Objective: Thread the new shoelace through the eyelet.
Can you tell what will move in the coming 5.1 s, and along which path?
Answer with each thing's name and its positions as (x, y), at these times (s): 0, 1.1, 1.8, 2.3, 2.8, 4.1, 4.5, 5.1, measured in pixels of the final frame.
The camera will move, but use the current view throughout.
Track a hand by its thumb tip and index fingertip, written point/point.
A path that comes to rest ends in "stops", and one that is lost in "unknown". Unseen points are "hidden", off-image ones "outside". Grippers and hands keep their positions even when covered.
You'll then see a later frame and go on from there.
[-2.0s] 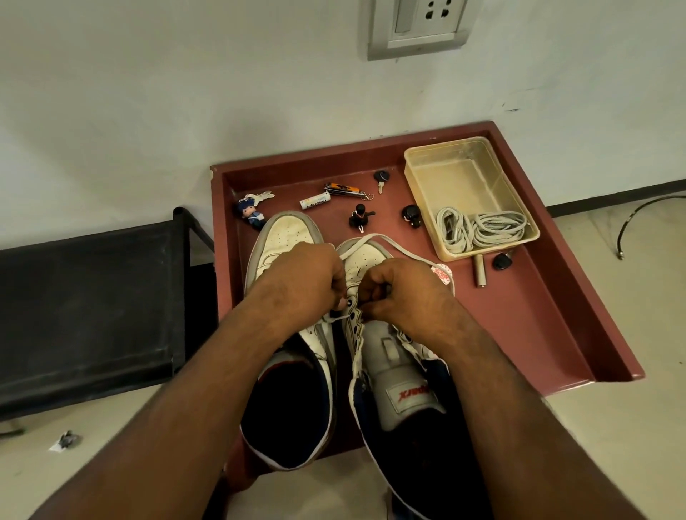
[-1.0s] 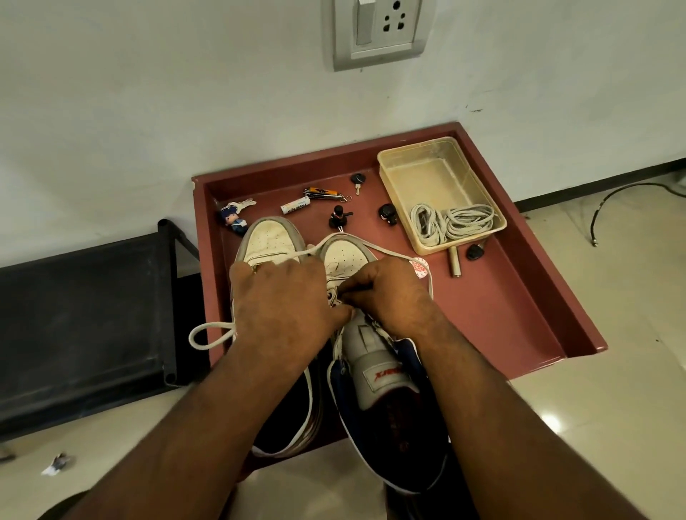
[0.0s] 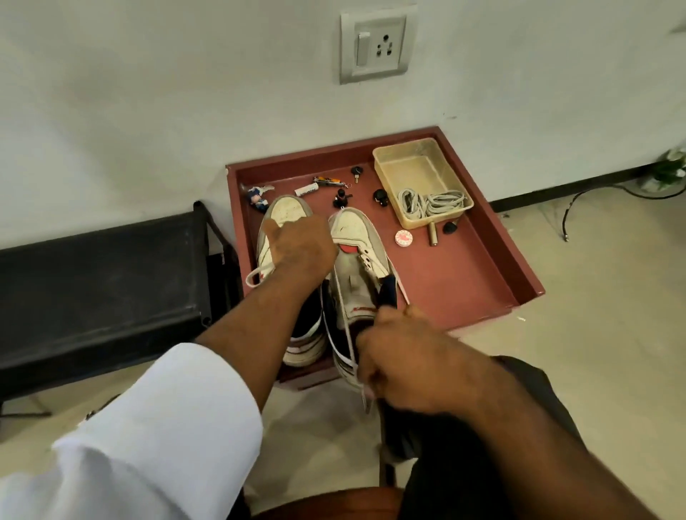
white shoelace: (345, 316) (380, 232) (364, 224) (360, 224) (337, 200) (370, 216) stops
left hand: (324, 240)/(320, 242) (350, 223)/(374, 175) (345, 224)/(346, 219) (350, 219)/(354, 191) (275, 179)/(282, 174) (350, 243)/(353, 241) (353, 245)/(353, 244) (355, 247)/(354, 245)
right hand: (363, 379)/(354, 379) (376, 230)/(381, 234) (379, 224)/(377, 230) (371, 225)/(374, 237) (389, 239)/(395, 249) (381, 232)/(379, 226) (379, 234)/(380, 229) (379, 230)/(371, 219)

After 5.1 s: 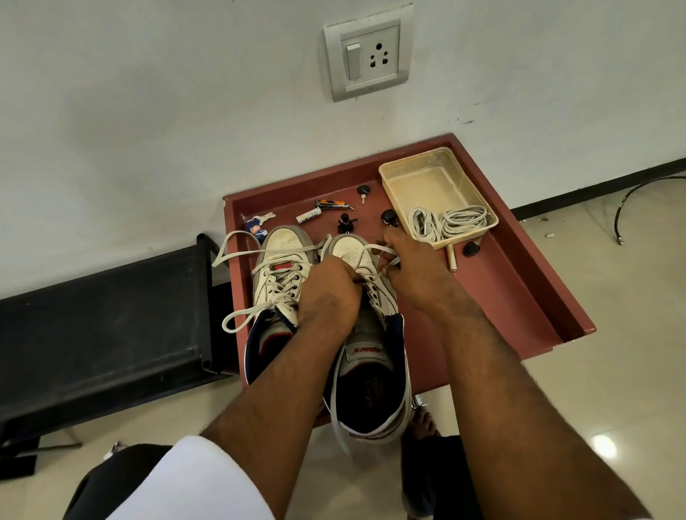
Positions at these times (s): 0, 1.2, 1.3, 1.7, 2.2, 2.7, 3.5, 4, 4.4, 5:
white shoelace: (371, 250) (373, 257) (372, 264) (330, 364) (334, 387) (313, 294) (314, 223) (328, 229) (324, 235) (334, 242)
left hand: (358, 282)/(359, 278) (355, 287)/(351, 275) (353, 295)/(353, 277) (345, 496)/(354, 486) (361, 498)/(362, 485) (303, 346)/(308, 306) (296, 157)/(293, 142) (305, 149)/(308, 134) (312, 140)/(317, 144) (308, 139)/(309, 135)
right hand: (383, 263)/(374, 251) (376, 340)/(366, 336) (384, 336)/(374, 334) (369, 345)/(370, 325) (360, 442)/(345, 429) (348, 316)/(345, 300) (322, 159)/(314, 139) (312, 165)/(302, 141) (315, 165)/(307, 141) (319, 170)/(313, 164)

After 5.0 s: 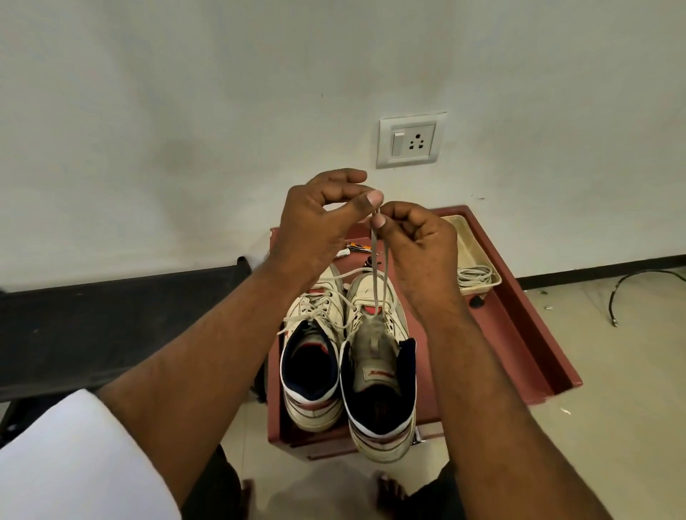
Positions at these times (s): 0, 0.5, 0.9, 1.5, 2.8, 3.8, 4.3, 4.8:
white shoelace: (379, 268) (376, 270) (379, 266) (382, 168) (357, 249) (360, 277) (371, 212) (380, 218)
left hand: (375, 195)/(377, 193) (360, 191)/(364, 190) (399, 337)/(404, 333) (385, 345)/(378, 347) (361, 183)/(348, 177) (366, 346)/(378, 324) (382, 344)/(378, 338) (367, 315)/(368, 301)
right hand: (376, 216)/(371, 212) (370, 244)/(361, 239) (373, 237)/(366, 235) (388, 34)/(379, 38) (359, 274)/(359, 289) (363, 272)/(358, 282) (376, 158)/(365, 166) (395, 163)/(385, 172)

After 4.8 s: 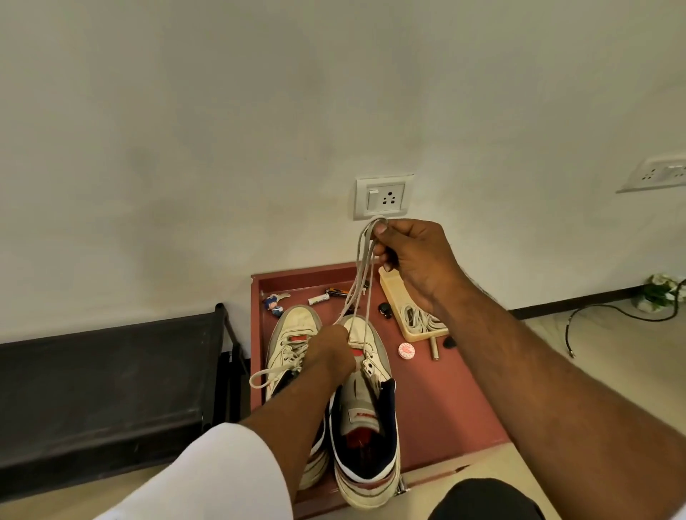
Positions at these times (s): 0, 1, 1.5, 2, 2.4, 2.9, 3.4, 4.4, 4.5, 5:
white shoelace: (362, 273) (433, 318) (351, 281) (289, 271) (352, 255) (397, 282) (392, 284) (388, 295) (384, 283) (392, 178)
white sneaker with navy lining: (363, 405) (364, 407) (368, 407) (366, 412) (365, 410) (374, 413) (375, 408) (374, 431) stops
left hand: (349, 361)/(349, 346) (352, 379)/(361, 343) (358, 383)/(353, 332) (360, 373)/(352, 354) (359, 312)/(347, 314) (368, 373)/(364, 330) (356, 350)/(365, 349) (371, 240)/(374, 245) (367, 194)/(373, 206) outside
right hand: (374, 226)/(367, 234) (496, 285)/(490, 279) (358, 227)/(350, 226) (297, 254)/(288, 252) (371, 216)/(361, 216) (430, 223)/(413, 229) (431, 228)/(416, 229) (383, 231)/(393, 234) (391, 197)/(390, 206) outside

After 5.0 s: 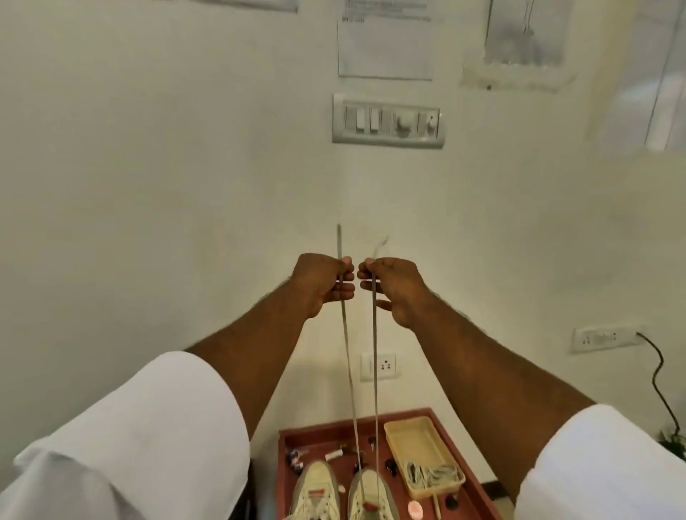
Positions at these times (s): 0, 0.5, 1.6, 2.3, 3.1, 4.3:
white shoelace: (370, 375) (367, 332) outside outside outside outside
white sneaker with navy lining: (370, 504) (370, 504) (370, 504) outside outside outside
left hand: (347, 261)/(351, 269) (350, 233)/(342, 232) (358, 510)/(347, 499) (369, 508)/(349, 509) (347, 510)/(352, 505) (344, 497)/(350, 492)
right hand: (367, 260)/(359, 268) (363, 233)/(356, 242) (377, 453)/(375, 455) (368, 499)/(370, 503) (360, 509)/(359, 509) (358, 505)/(359, 495)

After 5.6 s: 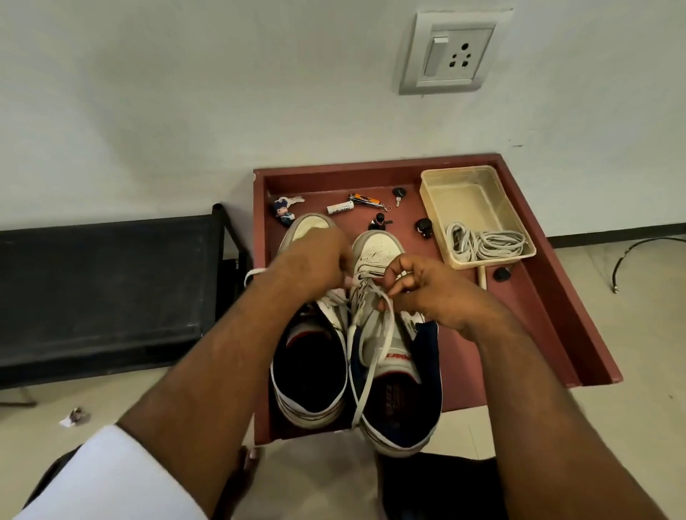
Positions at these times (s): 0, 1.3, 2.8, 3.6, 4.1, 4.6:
white shoelace: (381, 306) (360, 302) (354, 247) (398, 278) stops
left hand: (346, 280)/(348, 273) (347, 287)/(357, 264) (250, 238)/(252, 237) (381, 283)/(382, 279) (389, 283)/(387, 280) (400, 282)/(391, 275)
right hand: (388, 308)/(384, 289) (360, 340)/(380, 338) (456, 264)/(448, 273) (406, 271)/(418, 285) (404, 293)/(404, 292) (411, 292)/(406, 288)

